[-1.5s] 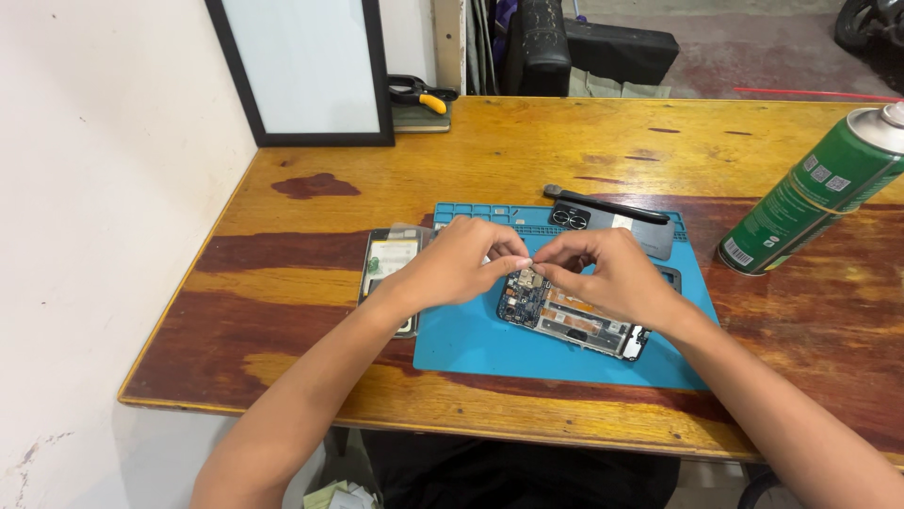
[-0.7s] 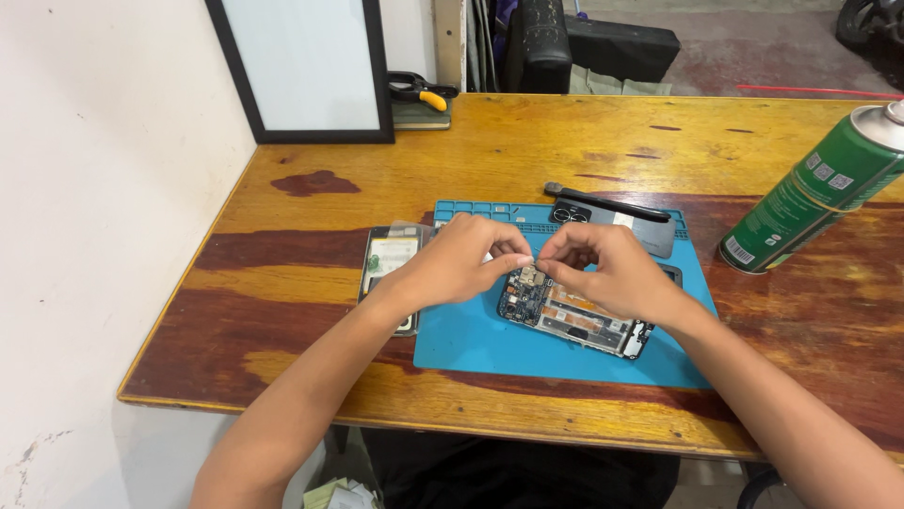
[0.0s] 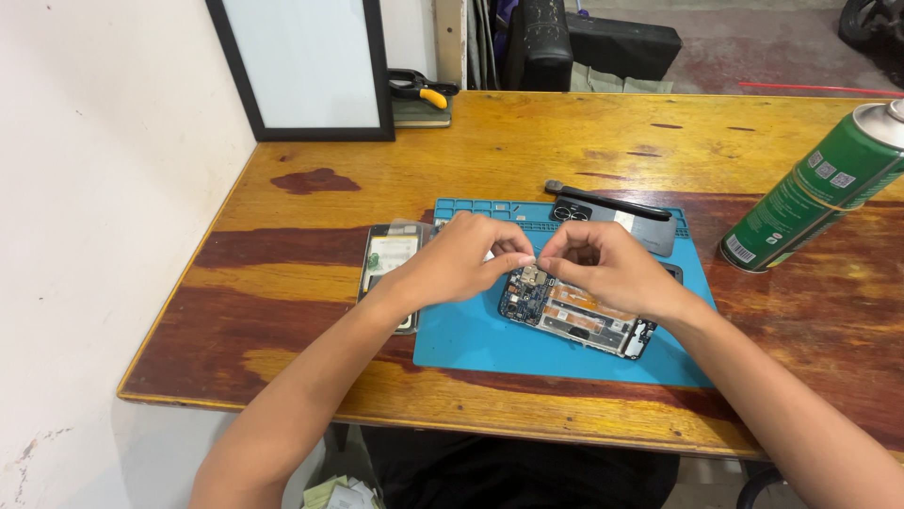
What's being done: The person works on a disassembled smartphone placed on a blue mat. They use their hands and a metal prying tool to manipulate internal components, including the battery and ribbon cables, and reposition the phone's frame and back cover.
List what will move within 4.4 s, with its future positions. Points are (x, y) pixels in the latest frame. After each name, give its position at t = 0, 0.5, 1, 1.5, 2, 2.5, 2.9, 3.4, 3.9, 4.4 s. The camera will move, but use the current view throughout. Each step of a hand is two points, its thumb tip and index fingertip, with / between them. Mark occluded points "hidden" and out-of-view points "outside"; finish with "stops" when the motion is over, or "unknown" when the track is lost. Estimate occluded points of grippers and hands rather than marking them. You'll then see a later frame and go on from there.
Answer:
opened smartphone body: (576, 315) (572, 318) (570, 318) (570, 318) (559, 301) (545, 276) stops
left hand: (531, 259)/(529, 257) (523, 259)/(523, 257) (520, 259)/(522, 257) (523, 259)/(522, 258) (516, 260)/(516, 257) (510, 231)/(506, 226) stops
right hand: (542, 266)/(541, 270) (538, 285)/(531, 268) (534, 282)/(530, 269) (541, 282)/(528, 266) (522, 332)/(525, 262) (524, 306)/(521, 236) (523, 295)/(519, 235) (524, 296)/(519, 238) (524, 294)/(523, 236) (524, 291)/(525, 234)

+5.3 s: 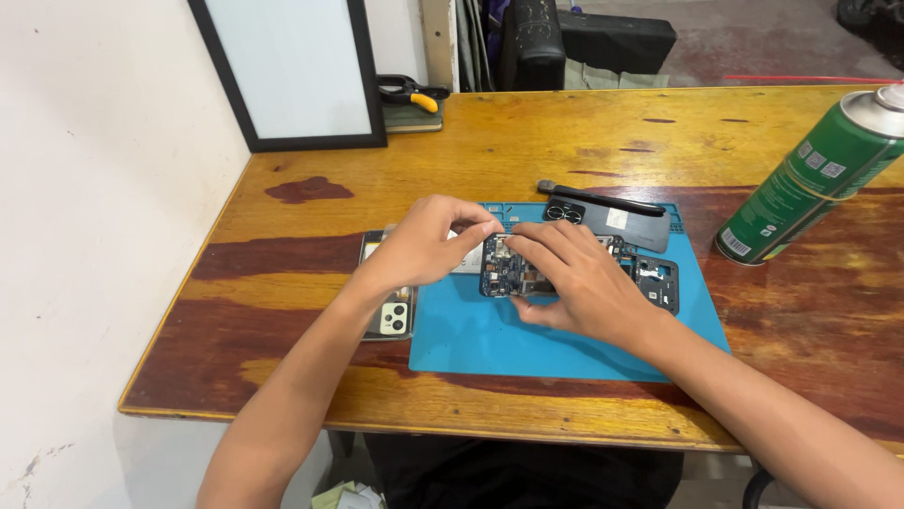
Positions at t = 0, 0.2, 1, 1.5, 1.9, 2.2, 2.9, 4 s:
opened smartphone body: (537, 277) (538, 282) (527, 322) (532, 319) (531, 321) (534, 322) (538, 320) (534, 340)
white battery with yellow edges: (469, 259) (469, 259) (469, 259) (469, 259) (469, 259) (469, 259) (469, 259) (450, 264)
black hollow phone frame: (643, 279) (643, 279) (643, 279) (643, 279) (643, 279) (643, 279) (621, 269) (614, 289)
left hand: (495, 227)/(500, 223) (492, 234)/(496, 232) (482, 284)/(482, 279) (485, 305)/(486, 281) (486, 312)/(486, 286) (486, 314)/(494, 289) (497, 337)/(522, 276) (467, 282)/(457, 240)
right hand: (518, 303)/(508, 241) (521, 309)/(510, 246) (508, 357)/(495, 267) (511, 356)/(511, 281) (510, 357)/(517, 293) (515, 364)/(518, 290) (596, 232)/(604, 224) (614, 234)/(633, 208)

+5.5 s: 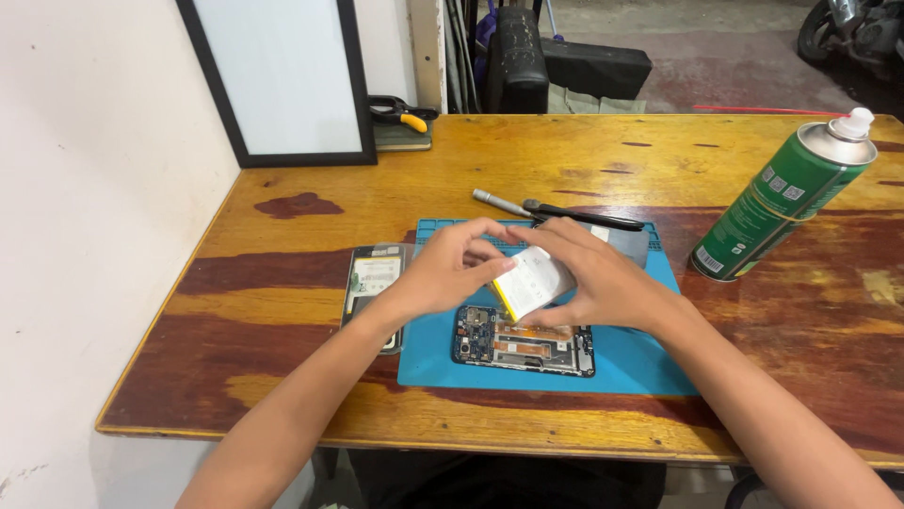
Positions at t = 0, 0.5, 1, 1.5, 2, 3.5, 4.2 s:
white battery with yellow edges: (533, 281) (540, 308) (536, 317) (536, 324) (539, 335) (537, 358) (537, 358)
silver precision screwdriver: (504, 205) (504, 205) (504, 205) (504, 205) (504, 205) (513, 172) (566, 285)
left hand: (510, 264)/(514, 241) (512, 291)/(524, 275) (506, 300)/(522, 287) (507, 304)/(526, 289) (508, 323)/(523, 303) (504, 405)/(504, 329) (492, 356)/(495, 317)
right hand: (529, 327)/(508, 232) (533, 296)/(537, 292) (537, 282)/(540, 284) (538, 310)/(547, 309) (540, 318)/(549, 317) (522, 175)/(539, 179) (575, 295)/(581, 281)

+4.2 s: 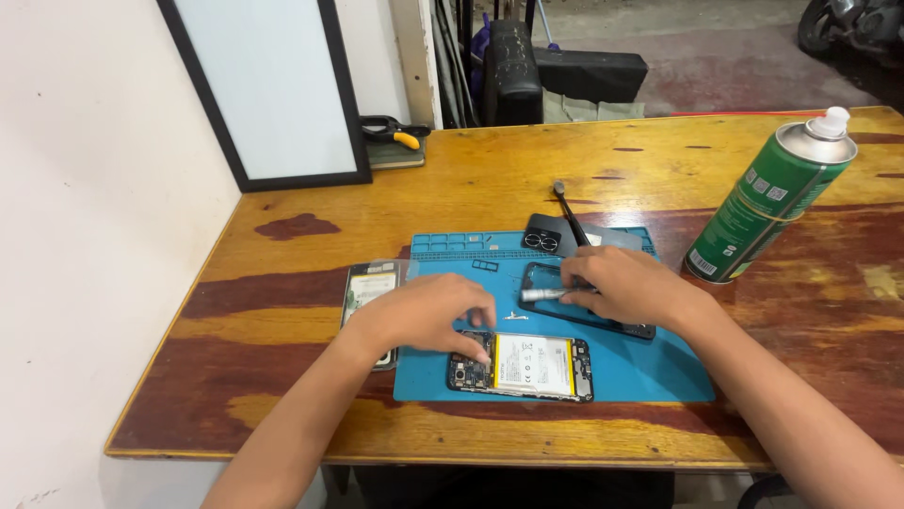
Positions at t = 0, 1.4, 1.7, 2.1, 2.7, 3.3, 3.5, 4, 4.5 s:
silver precision screwdriver: (552, 294) (573, 294) stops
left hand: (485, 366)/(487, 327) (474, 371)/(470, 323) stops
right hand: (566, 302)/(572, 288) (514, 409)/(494, 351) (511, 407)/(490, 349) (510, 412)/(494, 348) (514, 413)/(495, 345) (505, 408)/(488, 352) (508, 415)/(493, 358) (506, 420)/(488, 344) (534, 377)/(542, 330)

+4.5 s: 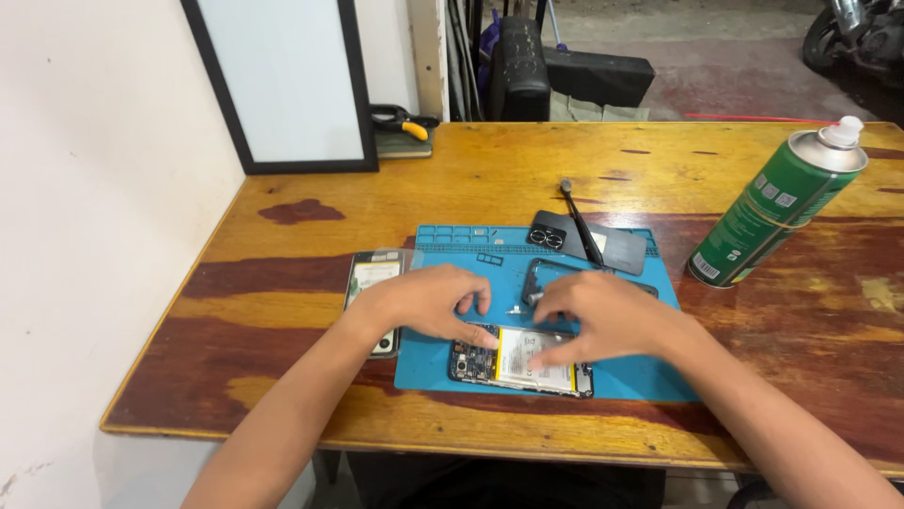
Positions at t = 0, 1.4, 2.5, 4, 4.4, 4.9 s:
opened smartphone body: (521, 359) (528, 310) (525, 334) (516, 349) stops
white battery with yellow edges: (535, 359) hidden (538, 331) (528, 348) stops
silver precision screwdriver: (540, 297) (540, 297) (540, 297) (560, 293) stops
left hand: (490, 351)/(478, 311) (504, 319)/(496, 310) (485, 370)/(512, 309) (508, 378)/(526, 312) stops
right hand: (540, 372)/(548, 327) (551, 325)/(552, 313) (563, 370)/(546, 313) (582, 299)/(573, 291) (595, 360)/(564, 344) (582, 327)/(561, 322)

